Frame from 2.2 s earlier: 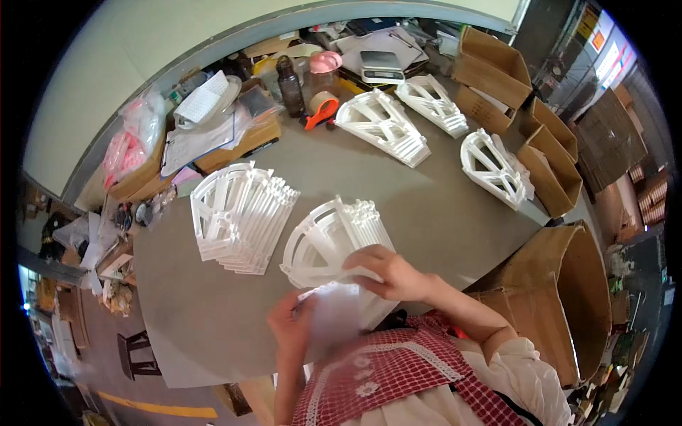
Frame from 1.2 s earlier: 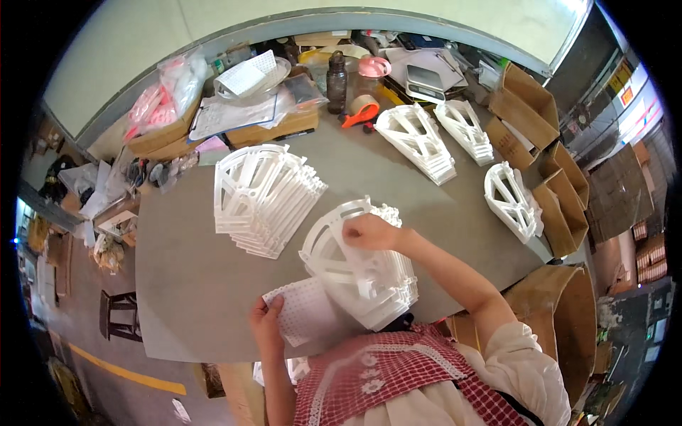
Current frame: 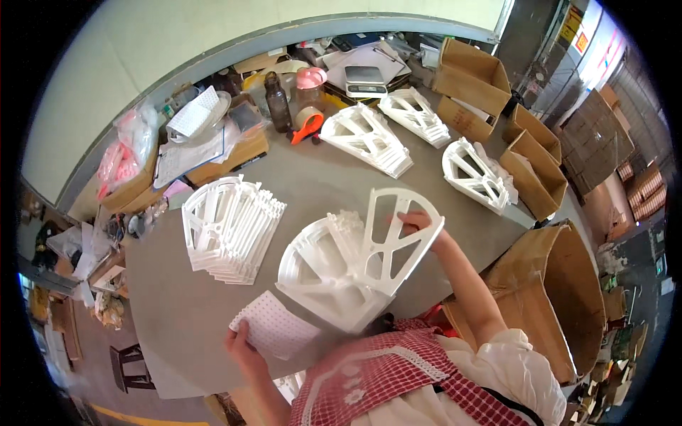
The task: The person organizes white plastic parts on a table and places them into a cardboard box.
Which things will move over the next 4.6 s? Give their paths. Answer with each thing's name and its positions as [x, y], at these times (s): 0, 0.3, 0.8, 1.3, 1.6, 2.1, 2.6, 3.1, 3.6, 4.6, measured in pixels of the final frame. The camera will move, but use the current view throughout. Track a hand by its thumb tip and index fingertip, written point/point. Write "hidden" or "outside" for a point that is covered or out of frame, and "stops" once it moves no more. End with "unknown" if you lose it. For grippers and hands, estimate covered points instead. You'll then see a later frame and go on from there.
sticker sheet: [274, 326] [267, 341] [271, 334] [276, 329] [279, 324] [284, 317] [315, 322] [303, 324] [290, 335] [286, 332]
white plastic fan-shaped frame: [396, 236] [441, 221] [418, 234] [418, 234] [418, 234] hidden hidden hidden hidden hidden
white plastic fan-shaped frame: [325, 272] [325, 272] [325, 272] [325, 272] [325, 272] [417, 241] [418, 237] [418, 237] [418, 237] hidden
left hand: [242, 323]/[243, 313] [237, 338]/[236, 328] [243, 331]/[241, 323] [250, 328]/[247, 322] [248, 323]/[248, 316] [258, 315]/[258, 308] [296, 307]/[289, 300] [274, 310]/[275, 304] [265, 322]/[266, 319] [259, 322]/[258, 316]
right hand: [402, 214]/[398, 223] [418, 201]/[435, 207] [345, 247]/[342, 244] [313, 262]/[318, 250] [313, 276]/[328, 263] [408, 238]/[424, 236] [320, 297]/[317, 286] [319, 265]/[318, 261] [320, 259]/[332, 251] [337, 263]/[330, 260]

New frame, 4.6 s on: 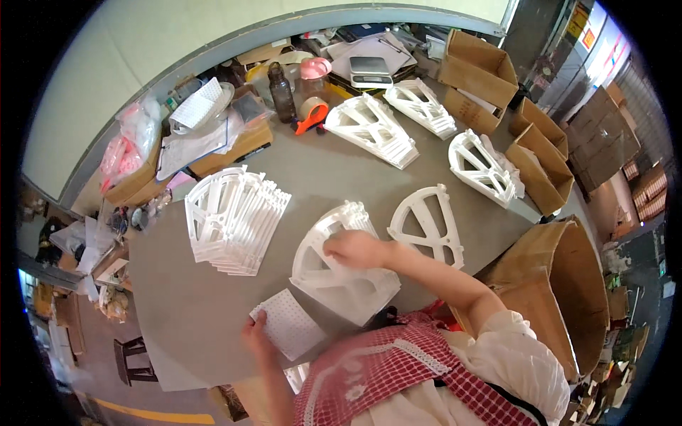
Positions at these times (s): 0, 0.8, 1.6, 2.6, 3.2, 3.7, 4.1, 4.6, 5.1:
sticker sheet: [289, 324] [286, 324] [318, 322] [306, 324] [303, 323] [302, 324] [304, 324] [300, 322] [326, 316]
white plastic fan-shaped frame: [339, 266] [365, 242] [431, 230] [431, 230] hidden hidden hidden hidden hidden
white plastic fan-shaped frame: hidden [340, 262] [340, 262] [338, 265] [429, 230] [431, 225] [431, 225] hidden hidden
white plastic fan-shaped frame: hidden hidden hidden hidden [345, 260] [345, 260] [341, 260] [428, 225] [430, 224]
left hand: [262, 314]/[261, 307] [260, 314]/[260, 307] [298, 301]/[295, 300] [271, 312]/[276, 315] [271, 312]/[274, 309] [270, 312]/[273, 310] [270, 312]/[275, 311] [264, 314]/[269, 309] [300, 298]/[299, 295]
right hand: [340, 254]/[333, 251] [365, 242]/[382, 236] [317, 295]/[311, 283] [333, 259]/[347, 250] [422, 220]/[434, 220] [335, 249]/[328, 241] [336, 261]/[351, 253] [423, 223]/[438, 221] [322, 293]/[318, 280]

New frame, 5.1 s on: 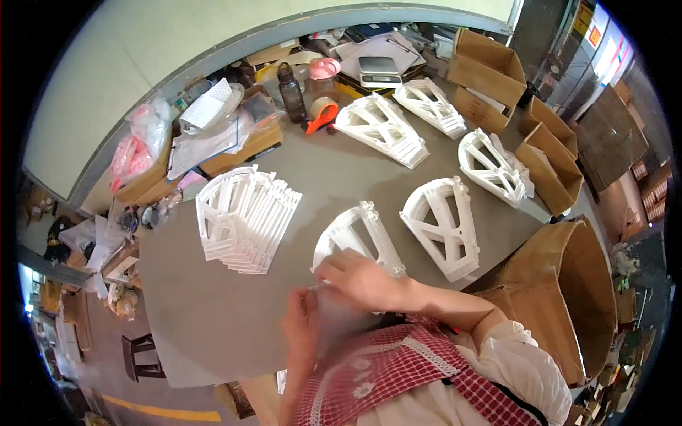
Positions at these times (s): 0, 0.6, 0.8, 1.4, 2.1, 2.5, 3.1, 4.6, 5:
sticker sheet: [336, 314] [323, 318] [317, 322] [311, 324] [311, 323] [314, 322] [311, 321] [330, 309] [315, 315]
white plastic fan-shaped frame: [355, 247] [355, 247] [355, 247] [358, 248] [440, 220] [440, 220] hidden hidden hidden
white plastic fan-shaped frame: hidden hidden hidden hidden [360, 259] [361, 257] [437, 221] stops
left hand: [310, 296]/[309, 294] [291, 303]/[297, 308] [283, 309]/[289, 314] [279, 310]/[287, 309] [279, 309]/[286, 308] [279, 310]/[286, 312] [276, 309]/[283, 308] [309, 298]/[307, 291] [296, 302]/[294, 297]
right hand: [332, 291]/[328, 278] [342, 250]/[340, 244] [349, 248]/[353, 244] [358, 255]/[374, 248] [359, 252]/[355, 246] [350, 254]/[363, 244] [430, 218]/[447, 218] [354, 284]/[346, 278] [357, 246]/[360, 242]

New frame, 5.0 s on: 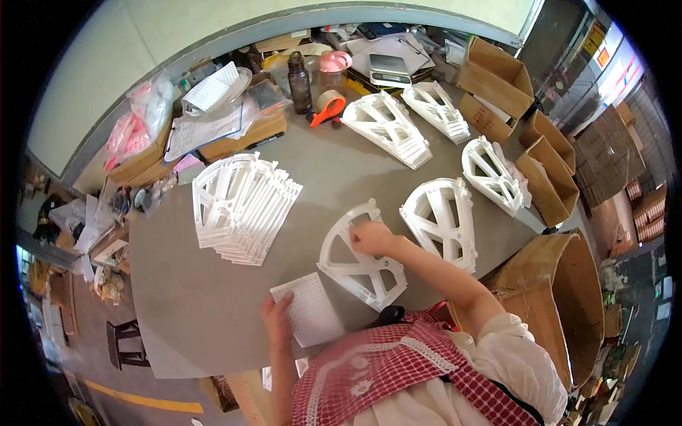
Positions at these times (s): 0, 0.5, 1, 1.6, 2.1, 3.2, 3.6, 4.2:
white plastic fan-shaped frame: [360, 256] [359, 245] [433, 222] [440, 218] [440, 218] hidden hidden hidden
white plastic fan-shaped frame: hidden hidden [363, 252] [363, 252] [388, 223] [452, 226] stops
right hand: [355, 242]/[358, 238] [358, 253]/[375, 248] [408, 225]/[417, 224] [361, 244]/[368, 240] [385, 229]/[401, 226] [463, 224]/[479, 220] [467, 221]/[478, 206] [360, 209]/[347, 186]

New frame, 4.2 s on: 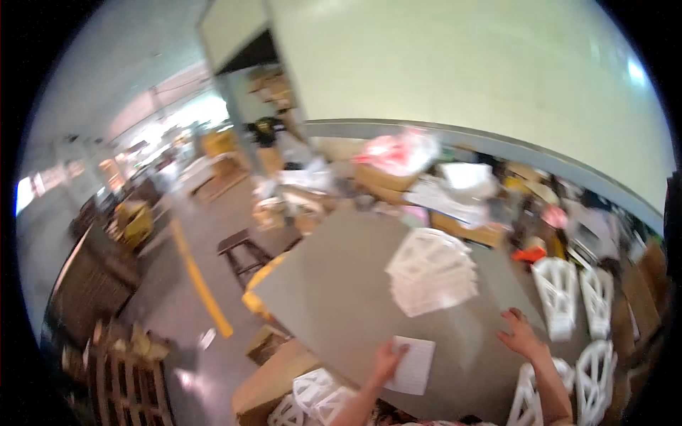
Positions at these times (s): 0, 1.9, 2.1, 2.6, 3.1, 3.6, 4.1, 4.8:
sticker sheet: [411, 365] [349, 350] [355, 368] [365, 376] [356, 369] [325, 351] [327, 356] [322, 352]
stack of white plastic frames: [432, 272] [359, 323] [361, 317] stops
white plastic fan-shaped frame: hidden [354, 318] [353, 315] [353, 315] [353, 315] [353, 315] [353, 315] [356, 290]
left hand: [404, 347]/[399, 344] [334, 348]/[333, 344] [341, 355]/[339, 354] [355, 357]/[355, 355] [351, 350]/[350, 348] [312, 330]/[314, 330] [322, 336]/[325, 337] [318, 334]/[324, 331]
right hand: [498, 336]/[503, 314] [383, 330]/[383, 314] [370, 347]/[369, 334] [379, 358]/[380, 352] [370, 354]/[369, 345] [356, 308]/[359, 306] [352, 309]/[370, 312] [360, 293]/[370, 301]

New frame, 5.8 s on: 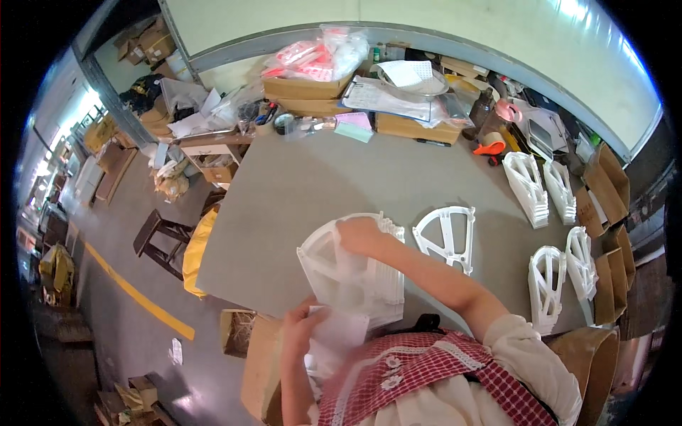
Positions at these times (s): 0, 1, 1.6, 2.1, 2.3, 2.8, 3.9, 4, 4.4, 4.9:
sticker sheet: [339, 330] [327, 317] [351, 318] [354, 321] [349, 315] [350, 314] [329, 324] [328, 325] [328, 332] [300, 325]
white plastic fan-shaped frame: [343, 263] [445, 241] [455, 241] [455, 241] [455, 241] [455, 241] hidden hidden hidden hidden
white plastic fan-shaped frame: hidden [346, 251] [346, 251] [346, 251] [346, 251] [343, 255] [456, 239] stops
white plastic fan-shaped frame: hidden hidden hidden hidden hidden hidden [347, 262] [347, 262] [350, 262] [404, 223]
left hand: [326, 310]/[329, 299] [308, 299]/[310, 290] [335, 296]/[332, 295] [325, 290]/[324, 310] [323, 290]/[319, 309] [326, 288]/[321, 309] [296, 297]/[298, 297] [293, 301]/[297, 300] [289, 311]/[295, 310] [258, 312]/[268, 306]
right hand: [341, 241]/[343, 235] [443, 235]/[454, 236] [354, 296]/[349, 283] [353, 301]/[346, 294] [351, 263]/[348, 258] [340, 250]/[355, 244] [363, 252]/[360, 246] [349, 256]/[345, 250] [344, 263]/[352, 255] [403, 224]/[415, 232]

